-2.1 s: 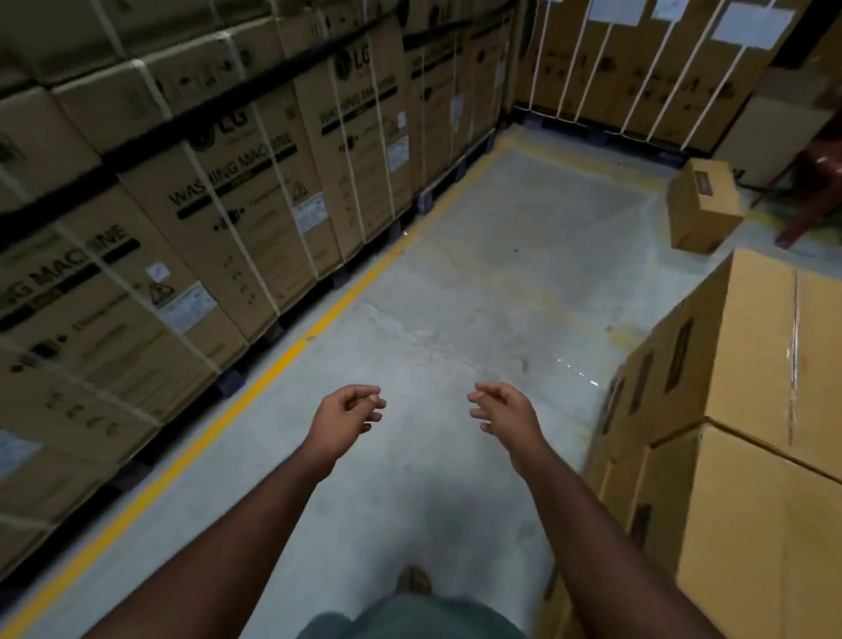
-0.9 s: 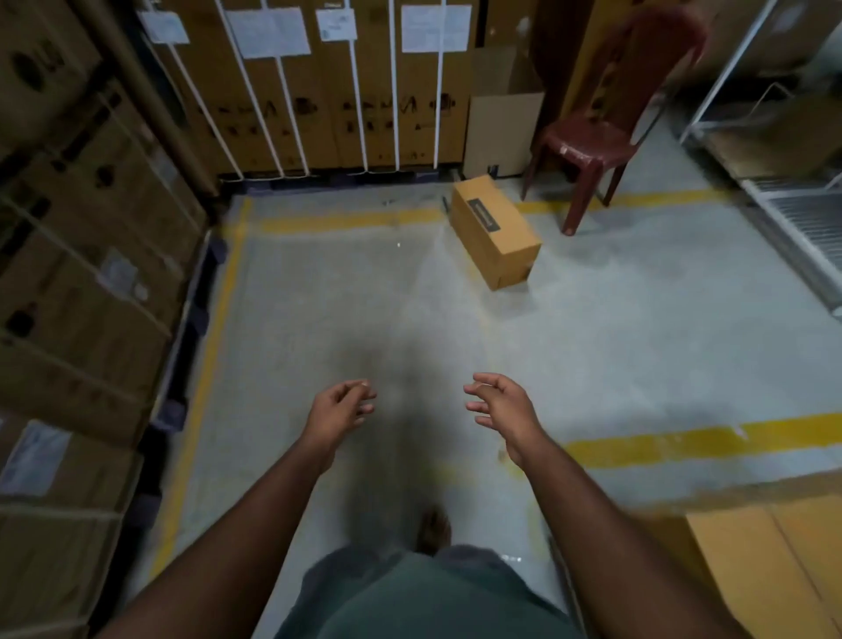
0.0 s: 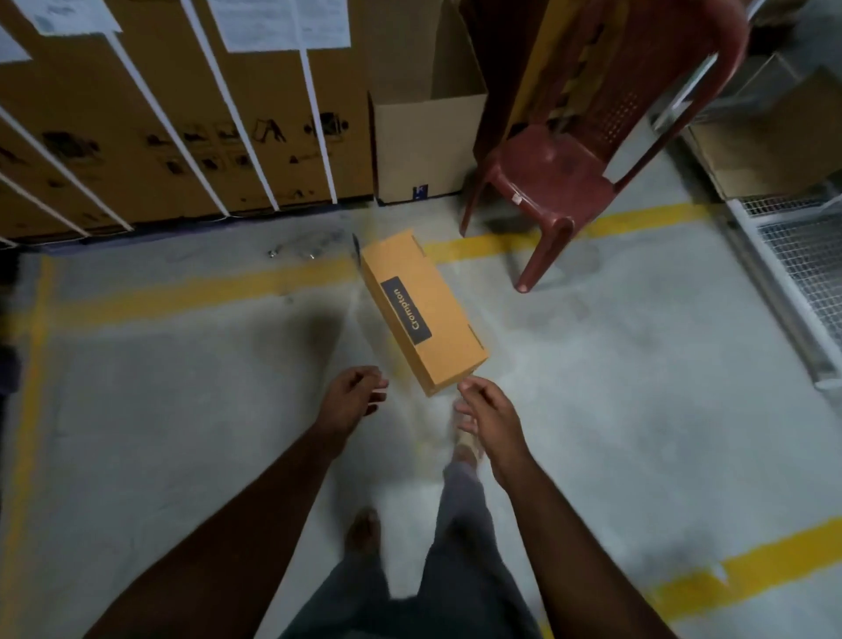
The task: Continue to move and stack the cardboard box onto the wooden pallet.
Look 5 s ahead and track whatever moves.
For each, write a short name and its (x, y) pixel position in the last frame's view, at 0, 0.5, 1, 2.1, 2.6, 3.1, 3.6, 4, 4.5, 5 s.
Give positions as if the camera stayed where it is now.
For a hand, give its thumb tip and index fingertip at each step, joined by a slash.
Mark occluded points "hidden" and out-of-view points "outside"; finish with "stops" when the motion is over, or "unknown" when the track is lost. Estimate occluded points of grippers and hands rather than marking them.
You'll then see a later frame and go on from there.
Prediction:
brown Crompton ceiling fan cardboard box: (421, 311) (416, 315) (383, 332) (326, 407) outside outside outside hidden hidden hidden
left hand: (376, 375)/(383, 376) (435, 339)/(431, 341) (420, 339)/(388, 347) (291, 456)/(281, 453) outside unknown
right hand: (462, 385)/(460, 380) (469, 335)/(470, 325) (450, 355)/(447, 352) (374, 364)/(372, 355) outside unknown

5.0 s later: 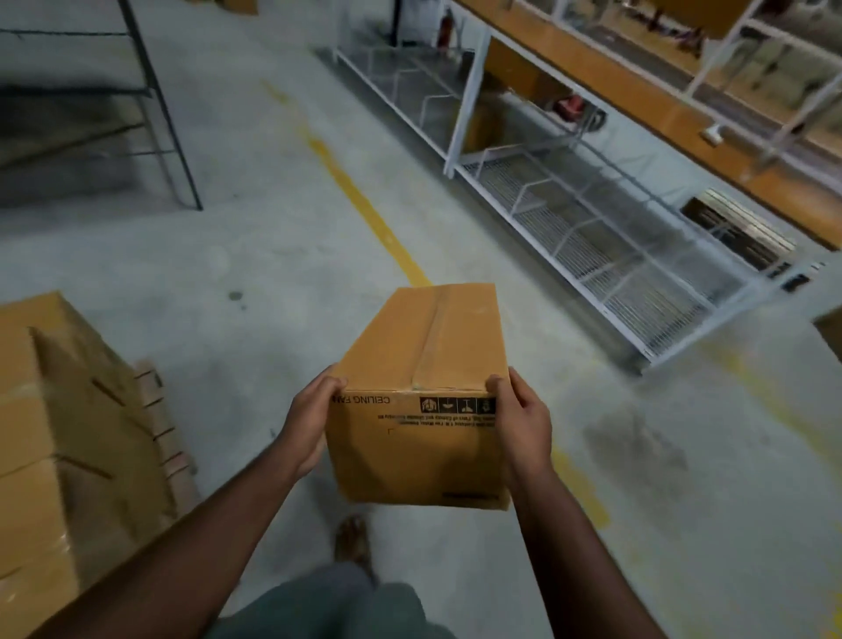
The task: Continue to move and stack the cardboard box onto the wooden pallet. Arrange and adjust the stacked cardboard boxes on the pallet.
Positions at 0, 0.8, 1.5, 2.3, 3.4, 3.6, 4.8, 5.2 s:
brown Crompton ceiling fan cardboard box: (424, 389) (242, 191) outside outside outside stops
left hand: (344, 380)/(354, 365) (207, 190)/(204, 190) outside outside (21, 297)/outside (27, 302)/outside (132, 223)/(112, 229) (49, 197)/(23, 197)
right hand: (496, 377)/(501, 364) (272, 119)/(266, 120) (5, 89)/outside outside (0, 241)/outside (26, 248)/outside (120, 172)/(98, 177) (36, 158)/(14, 166)

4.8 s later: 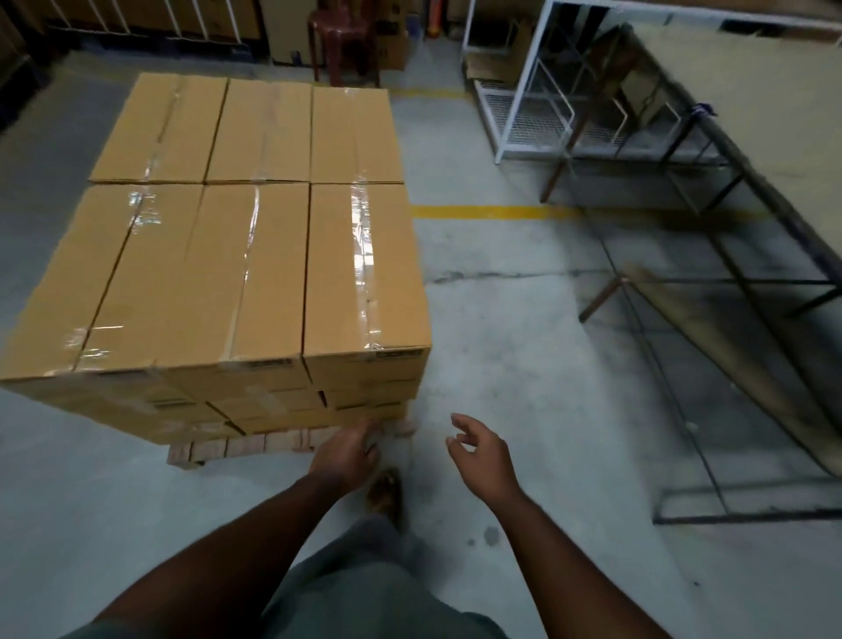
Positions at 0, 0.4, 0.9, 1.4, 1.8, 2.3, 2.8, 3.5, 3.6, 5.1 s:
left hand: (378, 444)/(381, 422) (424, 371)/(428, 351) (450, 281)/(445, 267) (478, 239)/(459, 230) (470, 228)/(449, 225) (454, 219)/(438, 223) (430, 247)/(418, 245) (397, 264)/(395, 253) (396, 264)/(395, 253) (410, 287)/(394, 277)
right hand: (449, 440)/(453, 416) (467, 362)/(464, 345) (479, 258)/(470, 250) (499, 200)/(486, 200) (475, 184)/(458, 183) (439, 190)/(426, 193) (425, 241)/(406, 236) (392, 250)/(391, 242) (391, 250)/(391, 242) (397, 252)/(389, 249)

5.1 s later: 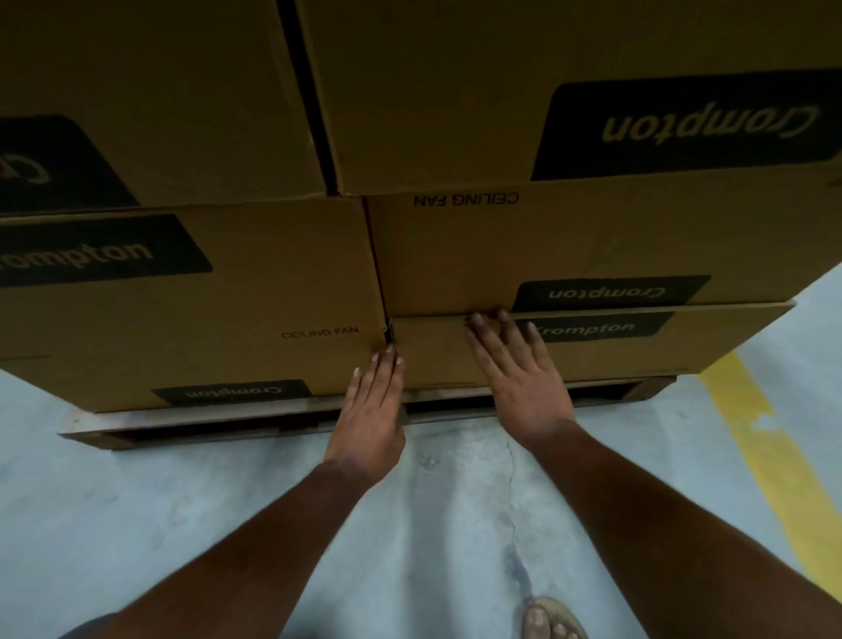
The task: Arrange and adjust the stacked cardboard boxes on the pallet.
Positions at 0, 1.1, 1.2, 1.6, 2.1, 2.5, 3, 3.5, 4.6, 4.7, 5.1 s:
left hand: (395, 421)/(394, 355) (337, 333)/(245, 325) (337, 330)/(247, 329) (346, 331)/(240, 322) (351, 330)/(249, 321) (459, 409)/(439, 344) (565, 405)/(562, 342) (628, 358)/(678, 305) (507, 356)/(558, 293) (482, 356)/(526, 282) (359, 253)/(219, 122)
right hand: (512, 381)/(474, 326) (388, 376)/(392, 307) (389, 376)/(393, 307) (400, 374)/(387, 313) (392, 388)/(384, 318) (585, 354)/(647, 323) (651, 352)/(659, 337) (775, 290)/(785, 297) (611, 292)/(658, 289) (563, 286)/(625, 258) (380, 239)/(426, 112)

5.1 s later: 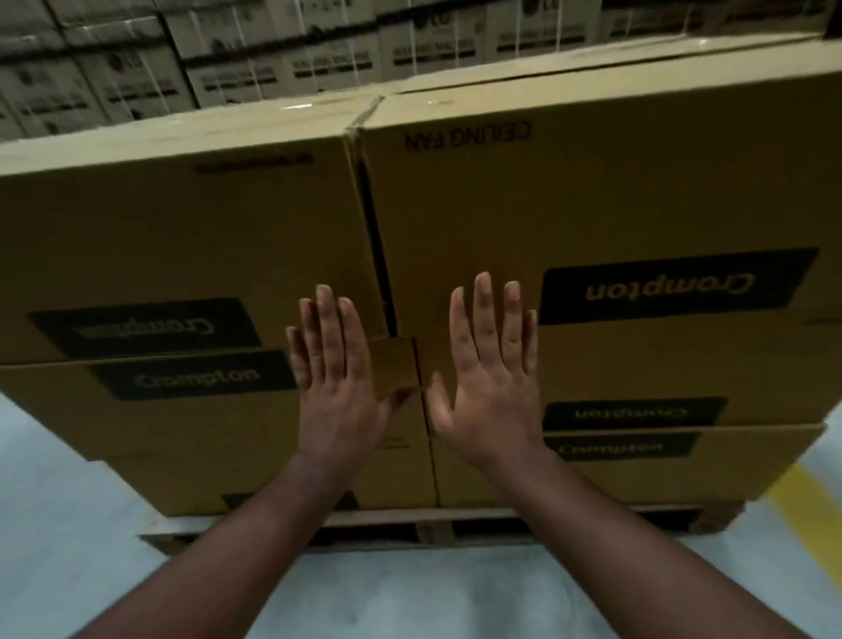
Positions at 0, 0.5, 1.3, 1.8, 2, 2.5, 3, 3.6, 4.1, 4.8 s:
left hand: (419, 381)/(336, 300) (430, 371)/(354, 287) (290, 401)/(174, 355) (285, 399)/(173, 350) (273, 410)/(169, 358) (345, 378)/(262, 298) (336, 397)/(289, 312) (434, 245)/(442, 145) unknown
right hand: (436, 371)/(471, 290) (461, 329)/(498, 270) (390, 419)/(375, 345) (385, 409)/(374, 339) (386, 417)/(373, 349) (386, 363)/(422, 294) (384, 370)/(419, 294) (530, 196)/(505, 139) unknown

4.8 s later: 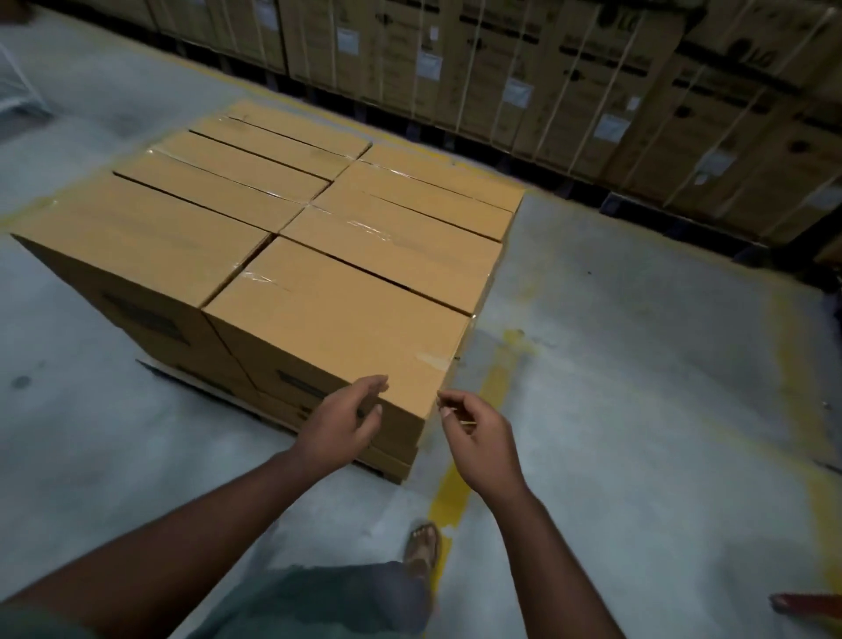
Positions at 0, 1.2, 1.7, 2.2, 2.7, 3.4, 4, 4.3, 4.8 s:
left hand: (379, 407)/(384, 376) (582, 369)/(560, 354) (510, 392)/(488, 378) (441, 399)/(444, 380) (442, 396)/(443, 378) (444, 404)/(442, 385) (443, 391)/(439, 385) (444, 389)/(437, 386) (474, 373)/(462, 358)
right hand: (445, 409)/(437, 394) (593, 323)/(569, 307) (517, 373)/(504, 344) (453, 381)/(456, 357) (449, 375)/(456, 355) (451, 386)/(450, 373) (444, 381)/(446, 371) (447, 380)/(446, 371) (481, 369)/(476, 352)

